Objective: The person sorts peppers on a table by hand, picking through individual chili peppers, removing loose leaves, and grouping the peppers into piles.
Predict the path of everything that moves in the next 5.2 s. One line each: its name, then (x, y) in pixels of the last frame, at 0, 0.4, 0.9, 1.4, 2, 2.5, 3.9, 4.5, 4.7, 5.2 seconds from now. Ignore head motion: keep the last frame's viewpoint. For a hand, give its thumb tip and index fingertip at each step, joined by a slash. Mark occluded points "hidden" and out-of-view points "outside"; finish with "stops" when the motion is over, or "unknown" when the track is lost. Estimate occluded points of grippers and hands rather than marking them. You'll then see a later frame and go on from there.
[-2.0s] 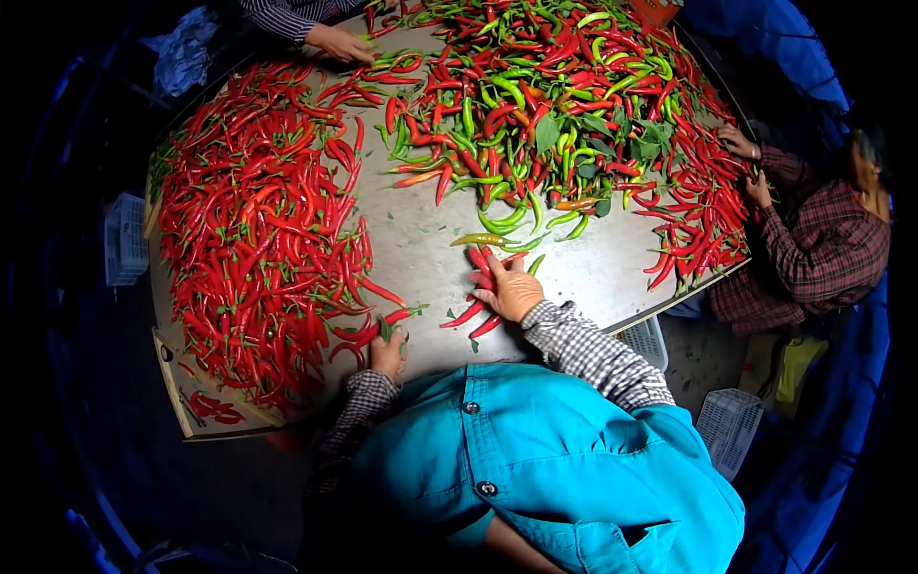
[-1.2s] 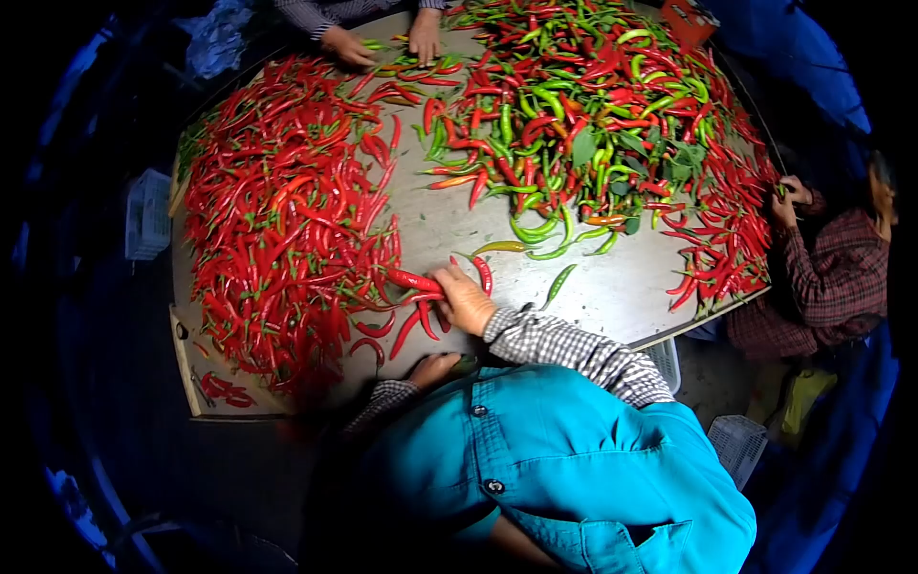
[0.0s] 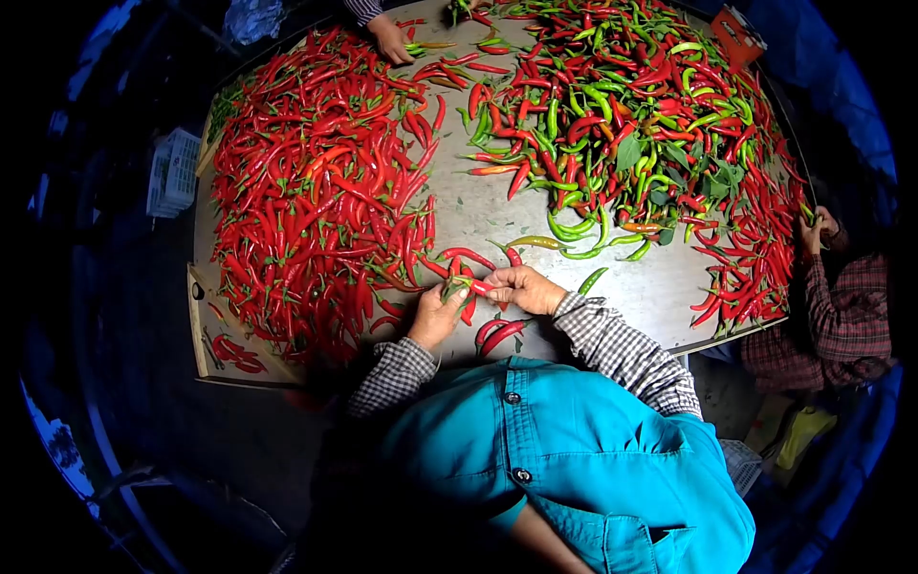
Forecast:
yellow-green chili pepper: (535, 241) (535, 241) (535, 241) (535, 241) (535, 241) (535, 241) (567, 307) (465, 288) (546, 211) hidden
small green chili pepper: (591, 280) (591, 280) (591, 280) (591, 280) (591, 280) (568, 268) (577, 314) (474, 292) (546, 216) (545, 203)
curved red chili pepper: (512, 257) (512, 257) (512, 257) (512, 257) (512, 257) (512, 257) (512, 257) (433, 302) hidden hidden
plump red chili pepper: (453, 271) (453, 271) (453, 271) (453, 271) (453, 271) (453, 271) (453, 271) (424, 280) hidden hidden
red chili pepper with green stem: (480, 287) (494, 292) (504, 331) (504, 331) (504, 331) (508, 330) (411, 301) hidden hidden hidden
bunch of loose green leaves: (455, 288) (450, 282) (452, 300) (176, 103) hidden hidden hidden hidden hidden hidden
left hand: (464, 290)/(467, 285) (469, 279)/(471, 281) (472, 310)/(467, 321) (204, 88)/(221, 80) (448, 293)/(451, 330) (497, 331)/(498, 324) (417, 322)/(414, 315) (472, 332)/(471, 311) (465, 323)/(465, 302) (468, 321)/(471, 305)
right hand: (489, 293)/(483, 294) (509, 282)/(492, 296) (527, 288)/(516, 300) (545, 289)/(536, 296) (576, 309)/(577, 305) (578, 278)/(574, 260) (555, 325)/(556, 319) (476, 304)/(460, 286) (551, 226)/(545, 206) (558, 215)/(558, 179)

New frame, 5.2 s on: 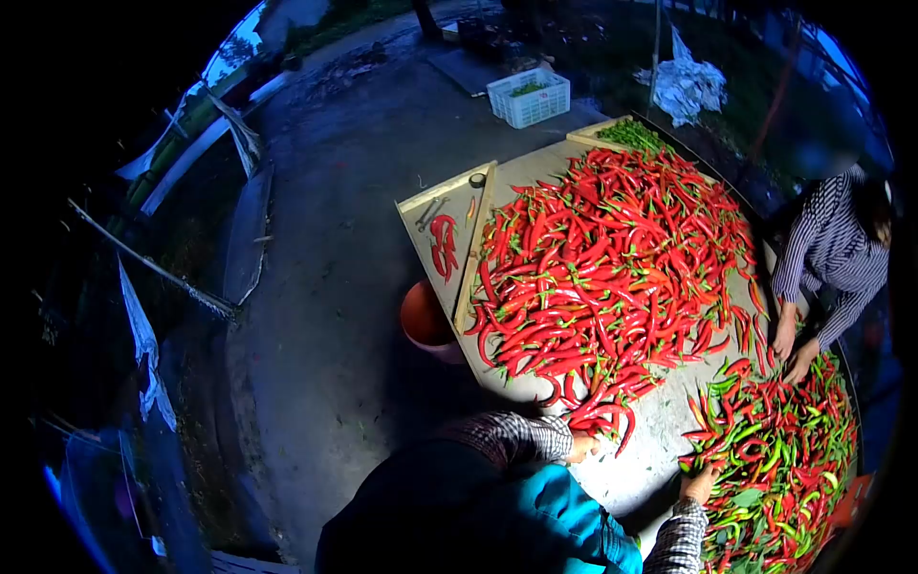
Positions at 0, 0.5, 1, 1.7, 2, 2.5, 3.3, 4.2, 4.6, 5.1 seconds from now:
small green chili pepper: (688, 465) (681, 497) (671, 506) (664, 530) (655, 534) (662, 538) (632, 539) stops
right hand: (684, 479)/(709, 464) (673, 511)/(694, 502) (666, 517)/(682, 510) (652, 539)/(665, 533) (645, 541)/(660, 536) (649, 536)/(658, 534) (626, 548)/(639, 542) stops

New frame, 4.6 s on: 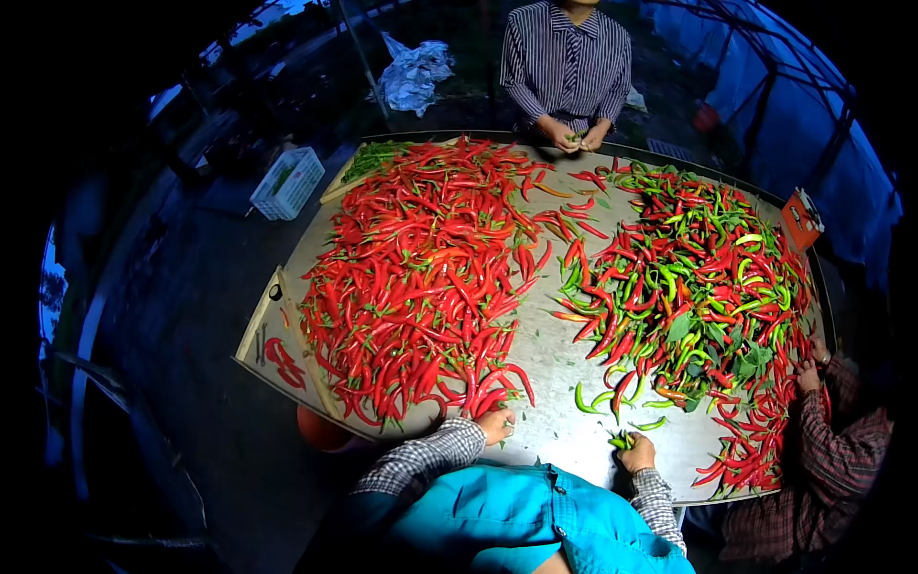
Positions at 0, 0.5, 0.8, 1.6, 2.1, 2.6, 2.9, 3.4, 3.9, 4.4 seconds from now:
small green chili pepper: (621, 442) (621, 441) (621, 441) (622, 442) (630, 391) (610, 400) (628, 410) (636, 413) (650, 417) (632, 431)
slender red chili pepper: (621, 392) (621, 392) (621, 392) (621, 392) (621, 392) (627, 405) (631, 414) (635, 411) (600, 436) (600, 436)
right hand: (619, 454)/(626, 438) (618, 452)/(626, 440) (618, 453)/(627, 439) (621, 451)/(627, 439) (626, 396)/(638, 382) (611, 406)/(619, 394) (633, 418)/(643, 405) (642, 423)/(652, 406) (651, 428)/(660, 399) (639, 436)/(644, 420)

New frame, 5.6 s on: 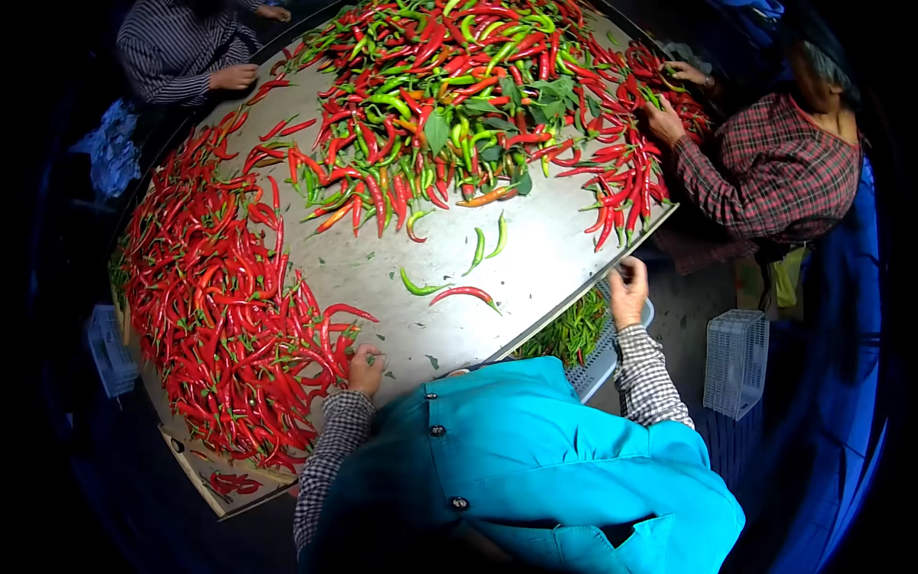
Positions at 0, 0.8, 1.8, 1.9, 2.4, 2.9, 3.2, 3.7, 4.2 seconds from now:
slender red chili pepper: (463, 293) (463, 293) (463, 293) (463, 293) (463, 293) (467, 300) (408, 300) hidden hidden
curved green chili pepper: (416, 287) (416, 287) (416, 287) (410, 285) (470, 267) (613, 334) hidden hidden hidden
small hooked red-green chili pepper: (412, 227) (412, 228) (428, 250) (410, 277) (450, 239) (613, 328) hidden hidden hidden
leafy sprig with orange-green pepper: (496, 194) (496, 194) (496, 194) (496, 194) (496, 194) (496, 194) (496, 194) (492, 192) (476, 236)
left hand: (381, 358)/(375, 354) (384, 358)/(377, 353) (385, 359)/(378, 354) (385, 357)/(378, 354) (411, 334)/(406, 324) (435, 308)/(432, 302) (387, 325)/(380, 323) (323, 378)/(319, 377) (391, 344)/(389, 338)
right hand: (611, 274)/(619, 262) (435, 221)/(423, 208) (427, 264)/(422, 248) (416, 286)/(408, 274) (444, 250)/(450, 240) (613, 333)/(618, 325) (614, 237)/(619, 229) (500, 164)/(523, 140) (499, 246)/(488, 228)

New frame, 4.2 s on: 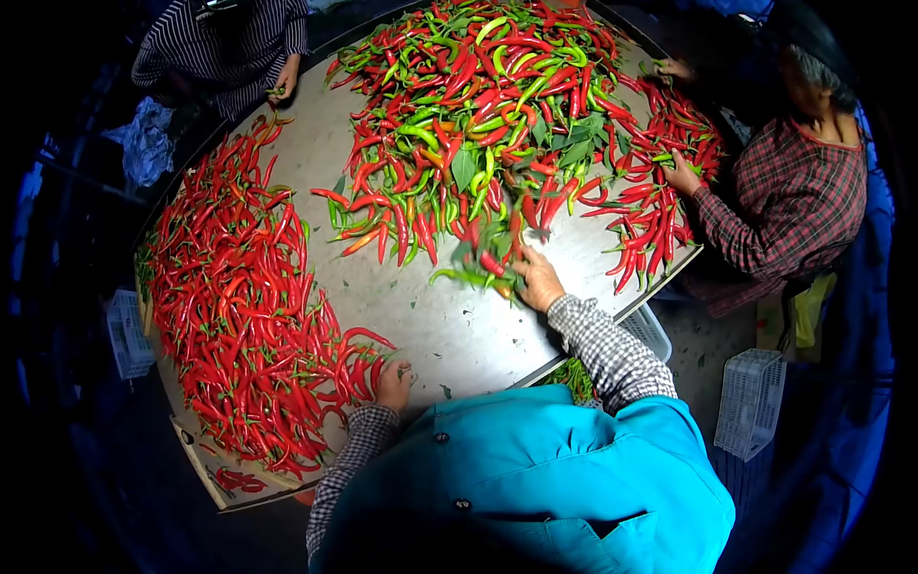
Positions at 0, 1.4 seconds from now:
leafy sprig with orange-green pepper: (498, 273) (510, 307)
left hand: (407, 371)/(405, 365) (463, 338)/(468, 330)
right hand: (519, 284)/(510, 267) (516, 290)/(493, 291)

